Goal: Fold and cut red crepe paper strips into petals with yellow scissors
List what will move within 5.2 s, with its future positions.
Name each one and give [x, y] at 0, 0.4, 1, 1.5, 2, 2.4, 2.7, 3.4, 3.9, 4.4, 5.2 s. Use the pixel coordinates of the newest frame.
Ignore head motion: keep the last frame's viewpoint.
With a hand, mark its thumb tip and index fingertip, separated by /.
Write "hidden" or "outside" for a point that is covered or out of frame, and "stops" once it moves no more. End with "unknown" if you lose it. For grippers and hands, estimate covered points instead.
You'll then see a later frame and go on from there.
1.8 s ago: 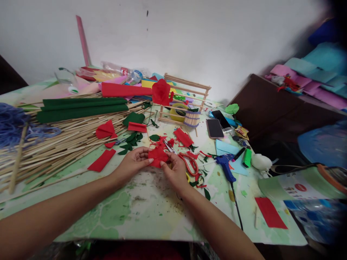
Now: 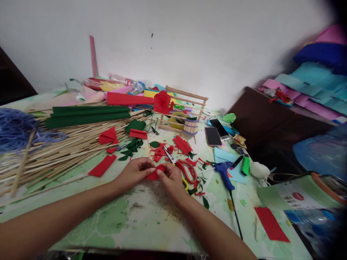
red crepe paper petal: [156, 173] [157, 172] [149, 171] [150, 172] [154, 172] [148, 163] [147, 163] [146, 161] [146, 161] [146, 162] [117, 132]
yellow and red handled scissors: [180, 169] [180, 169] [180, 169] [180, 169] [176, 163] [175, 166] [175, 168] [167, 176] [167, 174] [167, 175] [180, 168]
left hand: [156, 170]/[155, 169] [156, 171]/[154, 172] [154, 167]/[152, 168] [153, 166]/[152, 167] [154, 168]/[153, 168] [150, 158]/[148, 159] [151, 158]/[149, 158] [150, 159]/[150, 158] [150, 160]/[149, 159] [151, 160]/[150, 161] [121, 140]/[124, 141]
right hand: [160, 169]/[159, 172] [159, 171]/[159, 170] [153, 180]/[148, 167] [156, 177]/[148, 167] [169, 168]/[165, 164] [183, 179]/[180, 165] [180, 176]/[182, 161] [163, 185]/[167, 162] [162, 186]/[165, 163] [165, 187]/[164, 165] [182, 177]/[179, 166]

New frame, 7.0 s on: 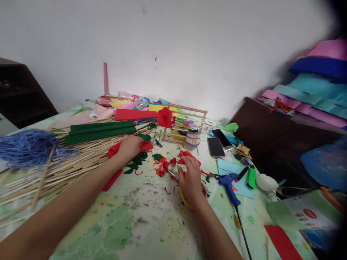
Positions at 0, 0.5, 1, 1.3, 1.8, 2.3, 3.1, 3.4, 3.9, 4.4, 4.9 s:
folded red crepe paper strip: [145, 147] [155, 191] [151, 209] [153, 202] [155, 201] [154, 201] [159, 201] [155, 201] [154, 201] [149, 203] [151, 203]
left hand: [143, 144]/[145, 147] [157, 186]/[156, 187] [149, 221]/[150, 213] [146, 217]/[153, 214] [149, 203]/[147, 207] [149, 200]/[145, 205] [140, 216]/[157, 208] [145, 227]/[152, 208] [146, 206]/[149, 204] [146, 227]/[149, 213] [146, 224]/[150, 212]
right hand: [180, 166]/[180, 158] [160, 196]/[158, 198] [155, 211]/[154, 210] [155, 209]/[153, 210] [159, 201]/[161, 205] [161, 197]/[163, 201] [164, 197]/[164, 184] [153, 227]/[157, 195] [161, 207]/[156, 201] [157, 214]/[158, 213] [159, 215]/[158, 213]

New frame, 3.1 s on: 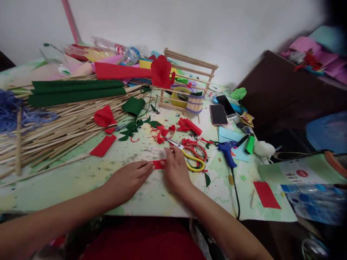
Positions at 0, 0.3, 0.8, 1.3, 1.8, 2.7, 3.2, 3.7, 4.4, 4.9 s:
folded red crepe paper strip: [158, 165] [154, 165] [153, 165] [148, 167] [150, 167] [148, 166] stops
left hand: [140, 177]/[156, 171] [146, 186]/[151, 170] [145, 170]/[148, 168] [146, 186]/[149, 174] [146, 183]/[150, 174] [145, 183]/[149, 173] [144, 185]/[149, 176] [144, 185]/[150, 174] [142, 189]/[150, 182] [143, 190]/[151, 180]
right hand: [163, 161]/[163, 150] [153, 186]/[156, 159] [160, 170]/[155, 165] [157, 176]/[157, 174] [159, 176]/[158, 175] [154, 163]/[151, 164] [150, 158]/[146, 160] [149, 159]/[147, 159] [148, 158]/[148, 155] [154, 160]/[150, 149]

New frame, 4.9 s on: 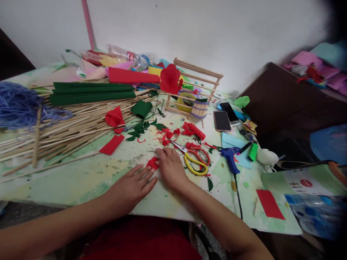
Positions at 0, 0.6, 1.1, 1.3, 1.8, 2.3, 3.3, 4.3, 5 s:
folded red crepe paper strip: [153, 164] [154, 163] [155, 164] [155, 164] [153, 160] [153, 156] stops
left hand: [147, 189]/[155, 181] [142, 172]/[152, 167] [147, 170]/[149, 169] [148, 170]/[151, 169] [145, 161]/[151, 161] [147, 167]/[152, 165] [147, 171]/[149, 168] [146, 171]/[152, 163] [146, 170]/[153, 165]
right hand: [159, 161]/[156, 150] [154, 166]/[154, 156] [155, 166]/[152, 157] [155, 166]/[155, 163] [157, 168]/[154, 169] [156, 163]/[154, 161] [154, 151]/[155, 152] [152, 152]/[156, 150] [161, 152]/[157, 146]

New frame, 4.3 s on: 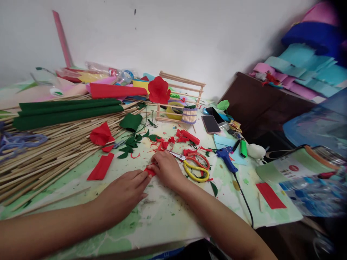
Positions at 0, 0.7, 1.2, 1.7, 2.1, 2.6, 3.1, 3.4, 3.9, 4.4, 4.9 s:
left hand: [145, 190]/[151, 179] [145, 189]/[152, 181] [145, 179]/[152, 179] [146, 174]/[148, 177] [142, 181]/[144, 179] [135, 186]/[145, 182] [135, 186]/[145, 182] [131, 188]/[144, 181] [132, 187]/[147, 179] [133, 186]/[147, 179] [142, 179]/[147, 176]
right hand: [149, 166]/[153, 164] [159, 164]/[154, 159] [151, 175]/[149, 172] [150, 178]/[154, 177] [151, 175]/[149, 176] [149, 172]/[152, 173] [152, 171]/[153, 175] [153, 171]/[153, 175] [152, 170]/[155, 171] [152, 166]/[154, 164] [152, 174]/[153, 170]

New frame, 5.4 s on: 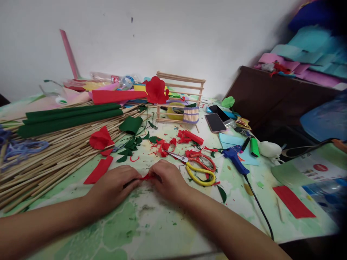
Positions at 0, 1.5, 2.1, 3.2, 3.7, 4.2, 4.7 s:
yellow and red handled scissors: [196, 168] [196, 168] [196, 168] [196, 168] [196, 168] [196, 168] [177, 156]
folded red crepe paper strip: [149, 177] [146, 181] [145, 181] [150, 178] [147, 177] [154, 171] [154, 165]
left hand: [141, 180]/[141, 182] [141, 194]/[141, 188] [142, 197]/[140, 189] [143, 183]/[143, 187] [146, 178]/[145, 182] [158, 175]/[150, 183] [154, 168]/[148, 173]
right hand: [150, 178]/[148, 178] [148, 177]/[151, 177] [148, 175]/[150, 177] [154, 172]/[148, 173] [150, 177]/[147, 176] [155, 172]/[153, 171] [182, 162]/[180, 156]

